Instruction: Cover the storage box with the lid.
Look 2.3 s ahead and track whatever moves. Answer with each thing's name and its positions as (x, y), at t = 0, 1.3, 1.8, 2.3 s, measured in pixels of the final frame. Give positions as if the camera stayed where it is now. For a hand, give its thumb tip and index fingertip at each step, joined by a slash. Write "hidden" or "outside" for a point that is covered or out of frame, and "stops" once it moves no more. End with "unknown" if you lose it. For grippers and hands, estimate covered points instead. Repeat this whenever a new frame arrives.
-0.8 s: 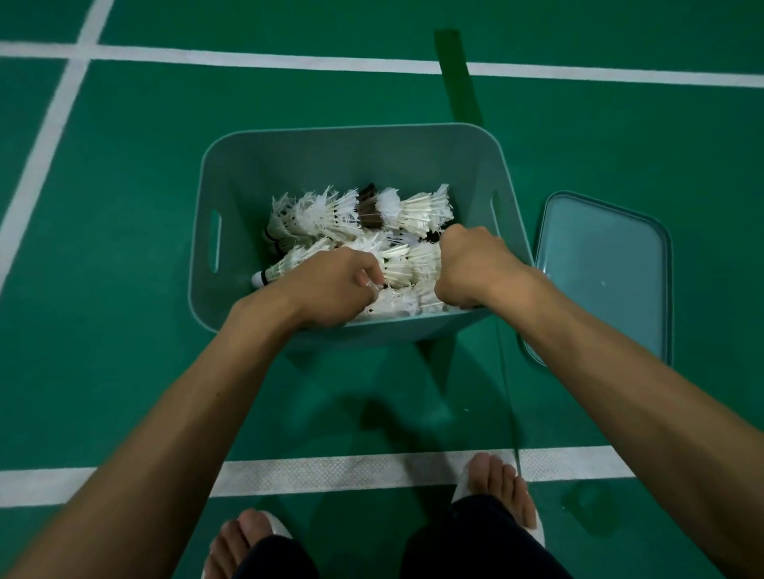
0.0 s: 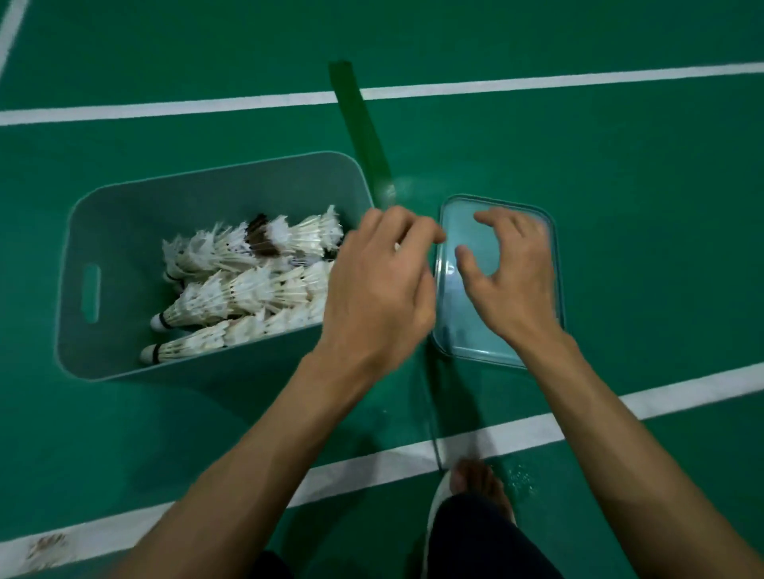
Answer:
teal plastic box lid: (497, 282) (364, 201) (242, 258) (251, 253)
left hand: (418, 262)/(430, 238) (196, 283)/(139, 251) (45, 313)/(34, 287) (74, 292)/(80, 287)
right hand: (462, 248)/(480, 221) (500, 203)/(551, 198) (357, 237)/(377, 239) (354, 221)/(381, 188)

